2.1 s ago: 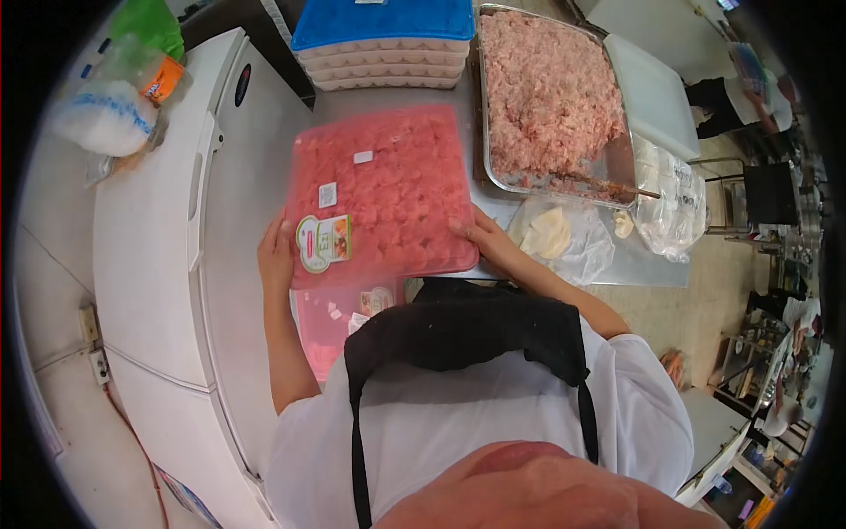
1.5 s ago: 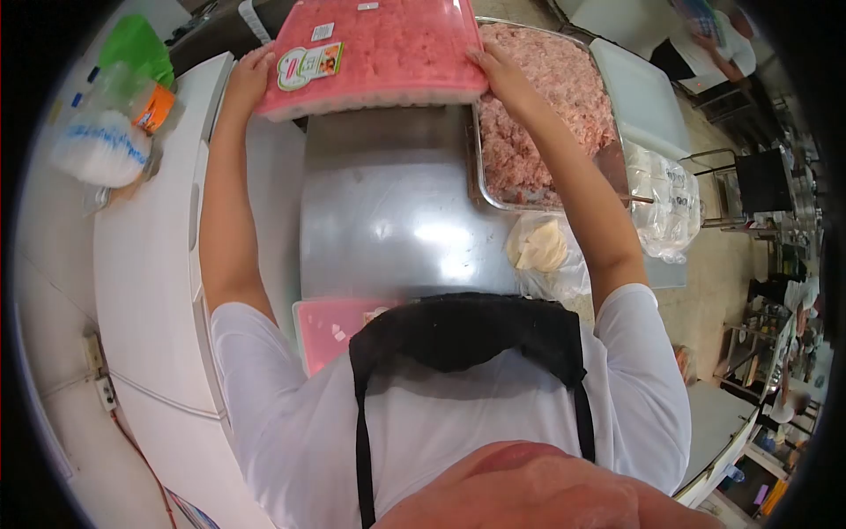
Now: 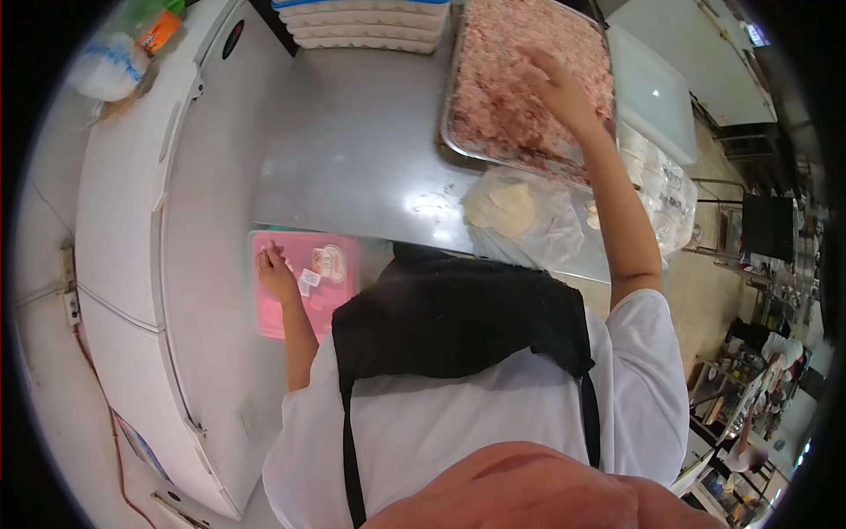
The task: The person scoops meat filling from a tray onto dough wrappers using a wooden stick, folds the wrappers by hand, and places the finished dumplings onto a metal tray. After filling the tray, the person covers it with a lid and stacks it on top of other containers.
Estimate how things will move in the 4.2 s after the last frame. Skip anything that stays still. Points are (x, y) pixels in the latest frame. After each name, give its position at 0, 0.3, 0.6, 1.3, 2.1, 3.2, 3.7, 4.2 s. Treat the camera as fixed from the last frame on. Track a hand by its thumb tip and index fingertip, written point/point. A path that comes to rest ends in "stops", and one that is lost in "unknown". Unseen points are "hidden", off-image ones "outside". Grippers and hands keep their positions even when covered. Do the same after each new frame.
clear plastic tray: (653, 93) (653, 93) (650, 95) (656, 97) (656, 92) (453, 139) (343, 155) (347, 149)
left hand: (272, 245)/(277, 244) (315, 262)/(316, 254) (324, 279)/(329, 267) (329, 315)/(334, 296) (292, 288)/(301, 271) (239, 235)/(249, 219) (263, 196)/(255, 188) (421, 172)/(464, 166)
right hand: (521, 72)/(518, 49) (638, 102)/(641, 84) (620, 104)/(623, 99) (638, 93)/(642, 94) (647, 80)/(654, 84) (450, 269)/(449, 265) (395, 253)/(393, 247) (465, 229)/(460, 209)

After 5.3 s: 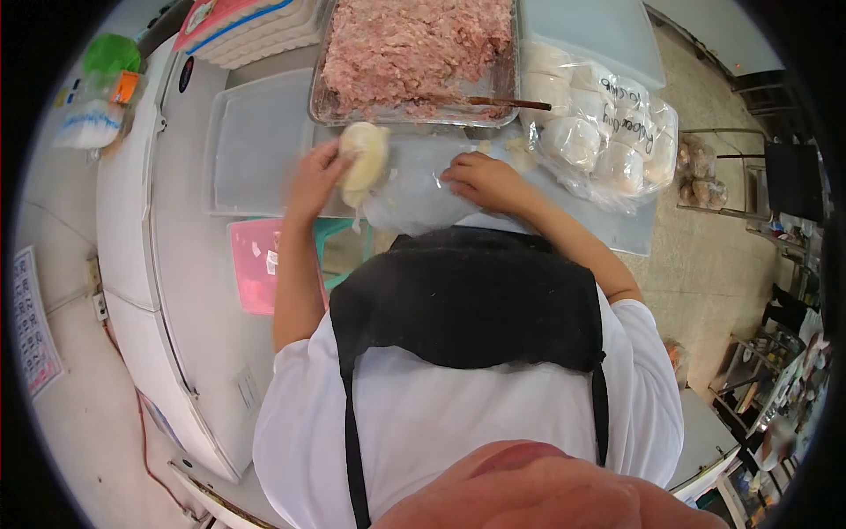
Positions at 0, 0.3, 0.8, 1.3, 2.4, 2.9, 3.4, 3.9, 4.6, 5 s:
wooden-handled spreader stick: (496, 102) (458, 100) (467, 107) (464, 86) (427, 69) (432, 71) (458, 84) (449, 71) (421, 70) (430, 55)
stack of dough wrappers: (362, 159) (417, 168) (405, 165) stops
round dumpling wrapper: hidden hidden hidden (401, 160) (366, 61) (382, 63) (402, 79) (385, 65) (376, 68) (332, 65)
left hand: (353, 157)/(357, 145) (408, 176)/(410, 158) (379, 142)/(384, 137) (381, 140)/(391, 143) (309, 49)/(351, 28) (330, 42)/(371, 26) (434, 107)/(423, 58) (402, 70)/(390, 60) (401, 75)/(389, 61) (346, 79)/(346, 52)
right hand: (456, 192)/(447, 180) (481, 107)/(472, 99) (490, 110)/(491, 106) (488, 85)/(502, 85) (441, 87)/(446, 79) (471, 93)/(467, 74) (510, 106)/(497, 92) (483, 76)/(473, 62) (467, 81)/(459, 67) (450, 79)/(454, 65)

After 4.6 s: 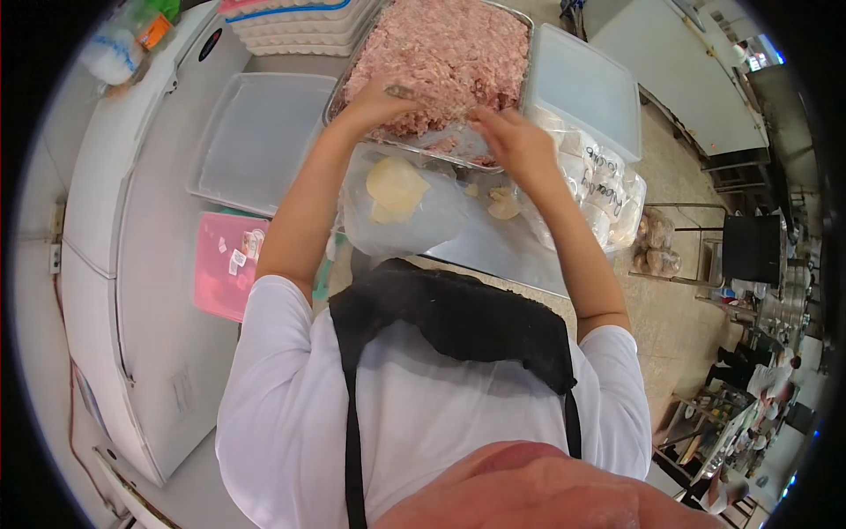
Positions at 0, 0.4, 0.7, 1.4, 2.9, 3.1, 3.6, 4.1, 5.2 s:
wooden-handled spreader stick: (443, 107) (451, 93) (372, 87) (452, 112) (486, 146) (474, 146) (452, 126) (425, 104) (443, 95)
round dumpling wrapper: (400, 94) (363, 76) (346, 72) (291, 81) (330, 87) stops
round dumpling wrapper: hidden hidden hidden hidden hidden hidden (301, 101) (365, 81) (381, 76)
left hand: (425, 107)/(414, 92) (384, 94)/(389, 70) (364, 92)/(369, 70) (297, 95)/(300, 77) (395, 184)/(391, 176) (379, 176)/(377, 172) (290, 96)/(295, 88) (345, 62)/(368, 57) (403, 95)/(405, 44)
right hand: (484, 126)/(479, 113) (476, 121)/(478, 110) (413, 109)/(422, 97) (462, 146)/(468, 138) (500, 139)/(498, 139) (502, 147)/(513, 148) (406, 142)/(411, 145) (427, 110)/(423, 123) (474, 116)/(464, 129)

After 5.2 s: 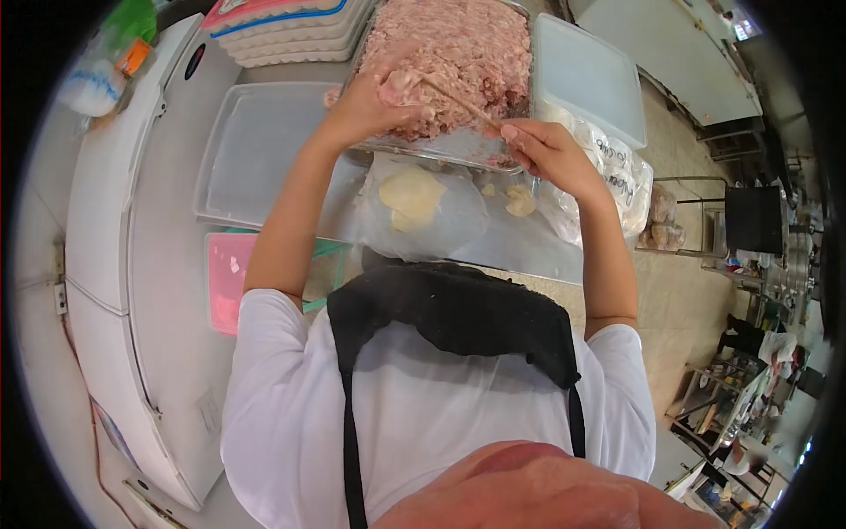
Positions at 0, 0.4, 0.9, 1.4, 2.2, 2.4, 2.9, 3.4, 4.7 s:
wooden-handled spreader stick: (469, 107) (446, 106) (465, 100) (447, 94) (490, 130) (483, 138) (506, 44) (461, 97) (514, 70)
round dumpling wrapper: (400, 89) (385, 87) (382, 84) (380, 91) (310, 96) (320, 91) stops
left hand: (426, 107)/(422, 52) (400, 111)/(398, 95) (405, 102)/(413, 58) (399, 115)/(397, 80) (316, 104)/(306, 85) (322, 100)/(316, 81) (374, 132)/(370, 113) (394, 173)/(395, 163) (379, 159)/(387, 156)
right hand: (505, 130)/(492, 140) (474, 123)/(470, 109) (500, 132)/(492, 120) (494, 118)/(494, 106) (505, 169)/(501, 166) (498, 165)/(496, 160) (530, 47)/(548, 52) (465, 99)/(481, 99) (525, 74)/(538, 76)

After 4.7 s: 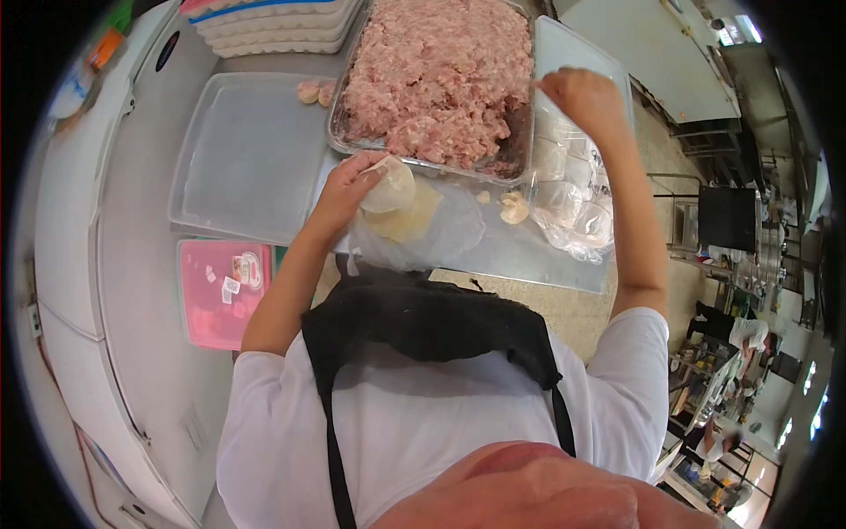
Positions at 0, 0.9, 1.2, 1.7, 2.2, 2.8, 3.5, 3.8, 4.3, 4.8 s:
wooden-handled spreader stick: (529, 82) (481, 110) (435, 149) (439, 109) (458, 121) (508, 149) (488, 143) (479, 158) (376, 137) (439, 134)
round dumpling wrapper: (387, 185) (384, 202) (401, 202) (423, 97) (389, 93) (448, 126) (432, 138) (441, 139) (332, 124) (264, 100)
left hand: (382, 169)/(389, 164) (381, 189)/(395, 185) (395, 186)/(409, 181) (363, 73)/(413, 67) (351, 58)/(395, 63) (469, 154)/(471, 98) (460, 156)/(439, 132) (466, 172)/(465, 138) (366, 155)/(360, 108) (268, 113)/(263, 86)
right hand: (540, 87)/(552, 90) (491, 123)/(501, 121) (448, 160)/(457, 163) (458, 149)/(460, 134) (498, 160)/(496, 143) (538, 184)/(522, 174) (531, 164)/(524, 153) (525, 191)/(515, 175) (434, 168)/(433, 146) (462, 184)/(462, 177)

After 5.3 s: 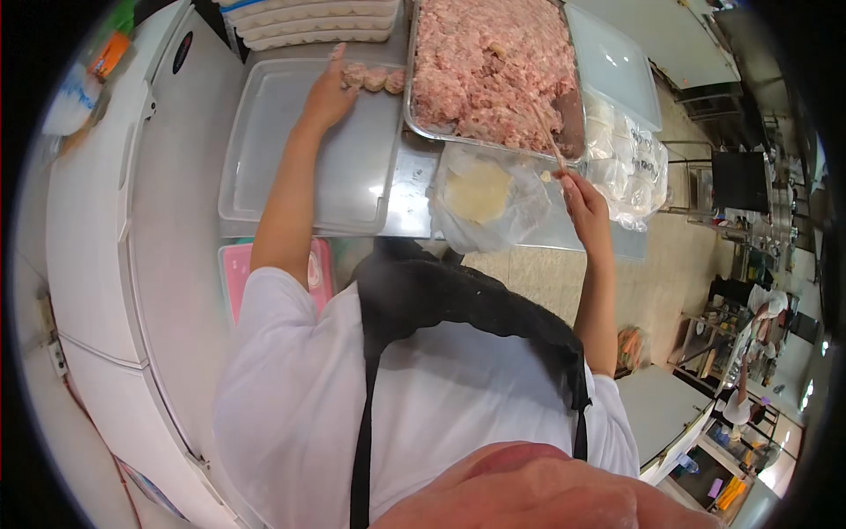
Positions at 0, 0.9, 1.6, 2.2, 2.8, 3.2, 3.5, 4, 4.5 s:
wooden-handled spreader stick: (550, 140) (524, 118) (507, 146) (523, 106) (557, 128) (597, 133) (569, 130) (602, 122) (578, 134)
round dumpling wrapper: hidden hidden (477, 188) (502, 93) (506, 96) (542, 96) (516, 105) (541, 108) (537, 120)
left hand: (356, 91)/(347, 53) (486, 201)/(488, 188) (483, 178)/(488, 168) (460, 63)/(491, 63) (499, 60)/(517, 55) (555, 123)/(539, 86) (534, 131)/(507, 97) (557, 129)/(540, 88) (561, 137)/(544, 106)
right hand: (565, 181)/(557, 175) (548, 124)/(554, 125) (527, 150)/(532, 150) (544, 137)/(543, 122) (588, 158)/(581, 145) (627, 161)/(608, 158) (602, 145)/(590, 130) (628, 146)/(613, 135) (615, 153)/(604, 141)

